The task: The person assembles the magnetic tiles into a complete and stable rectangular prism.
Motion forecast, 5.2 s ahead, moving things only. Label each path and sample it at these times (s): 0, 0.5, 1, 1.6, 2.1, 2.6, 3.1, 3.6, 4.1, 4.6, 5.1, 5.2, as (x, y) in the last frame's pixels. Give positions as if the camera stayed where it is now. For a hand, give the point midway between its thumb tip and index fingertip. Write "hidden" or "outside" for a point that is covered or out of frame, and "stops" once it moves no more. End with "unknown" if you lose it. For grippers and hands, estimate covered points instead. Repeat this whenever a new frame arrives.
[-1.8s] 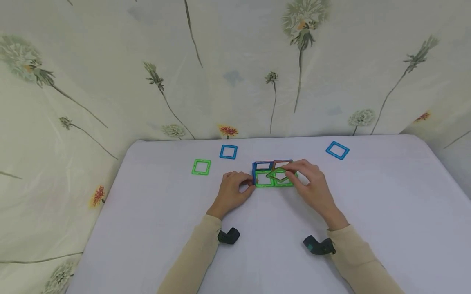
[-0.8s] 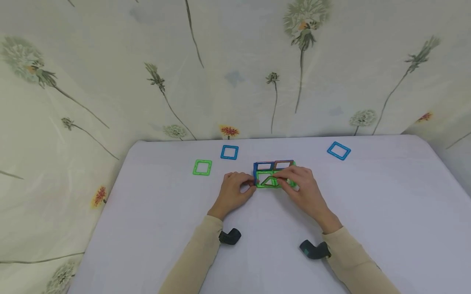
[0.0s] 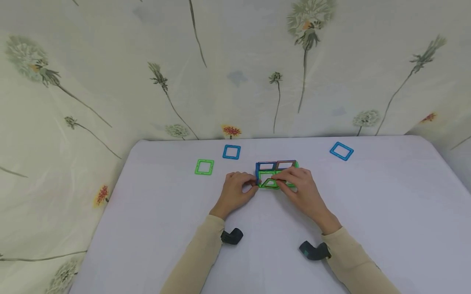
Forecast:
right hand: (282, 181) (281, 182) (278, 183) (276, 182) (276, 181) (276, 181) (276, 180) (276, 181) (283, 177) (304, 163) (329, 154) (332, 154)

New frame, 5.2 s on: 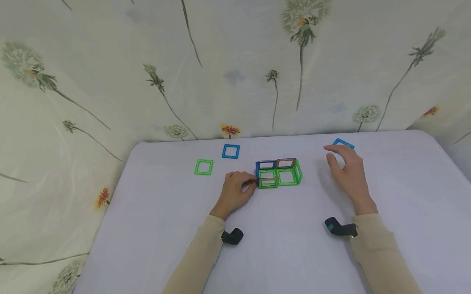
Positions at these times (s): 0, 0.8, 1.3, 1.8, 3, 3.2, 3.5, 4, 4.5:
blue square magnetic tile: (343, 146) (342, 147) (343, 150) (345, 155) (343, 161) (342, 161) (340, 160) (337, 157) (333, 156)
right hand: (332, 151) (345, 155) (344, 158) (347, 160) (353, 154) (352, 154) (350, 153) (347, 149) (343, 149)

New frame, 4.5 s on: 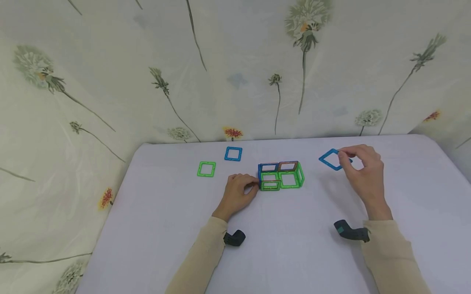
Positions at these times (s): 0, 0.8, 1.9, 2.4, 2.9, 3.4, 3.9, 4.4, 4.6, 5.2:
blue square magnetic tile: (335, 159) (321, 164) (303, 175) (297, 179) (295, 182) (294, 184) stops
right hand: (345, 152) (331, 158) (310, 171) (304, 175) (302, 178) (301, 179) (299, 181) (298, 181) (298, 181) (294, 179)

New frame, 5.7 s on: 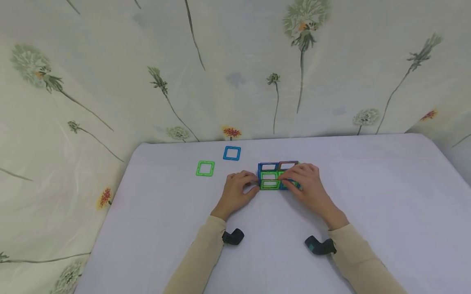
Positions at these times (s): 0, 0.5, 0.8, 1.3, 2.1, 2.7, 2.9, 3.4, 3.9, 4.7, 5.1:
blue square magnetic tile: (232, 153) (232, 153) (232, 153) (232, 153) (232, 153) (232, 153) (232, 153) (232, 153) (232, 155) (236, 151) (241, 149)
left hand: (267, 183) (267, 183) (267, 184) (267, 183) (267, 183) (265, 180) (260, 173) (245, 150) (243, 151) (248, 149) (253, 151)
right hand: (289, 180) (289, 180) (294, 174) (319, 162) (308, 181) stops

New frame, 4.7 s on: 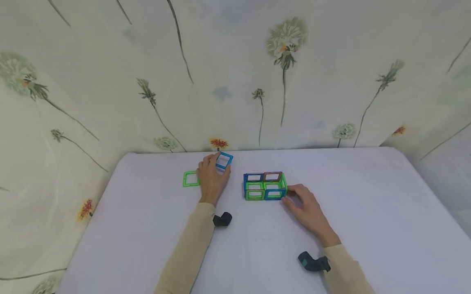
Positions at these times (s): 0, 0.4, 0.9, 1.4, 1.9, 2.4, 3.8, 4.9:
blue square magnetic tile: (223, 161) (228, 159) (235, 159) (246, 162) (259, 168) (268, 172) (275, 178) (275, 180)
left hand: (234, 159) (239, 161) (246, 163) (255, 169) (267, 175) (275, 179) (282, 184) (281, 186)

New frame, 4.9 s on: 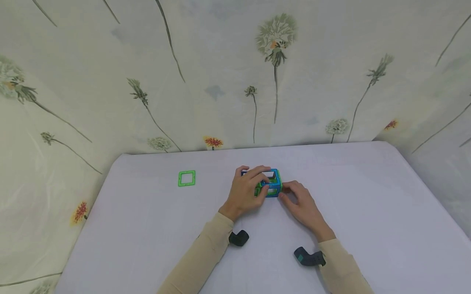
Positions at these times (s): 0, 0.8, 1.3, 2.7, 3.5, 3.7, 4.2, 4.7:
green square magnetic tile: (187, 178) (187, 178) (187, 178) hidden hidden (195, 169) (207, 169) (215, 170)
left hand: (276, 183) (278, 180) (272, 173) (210, 164) (208, 167) (209, 166) (222, 165) (231, 166)

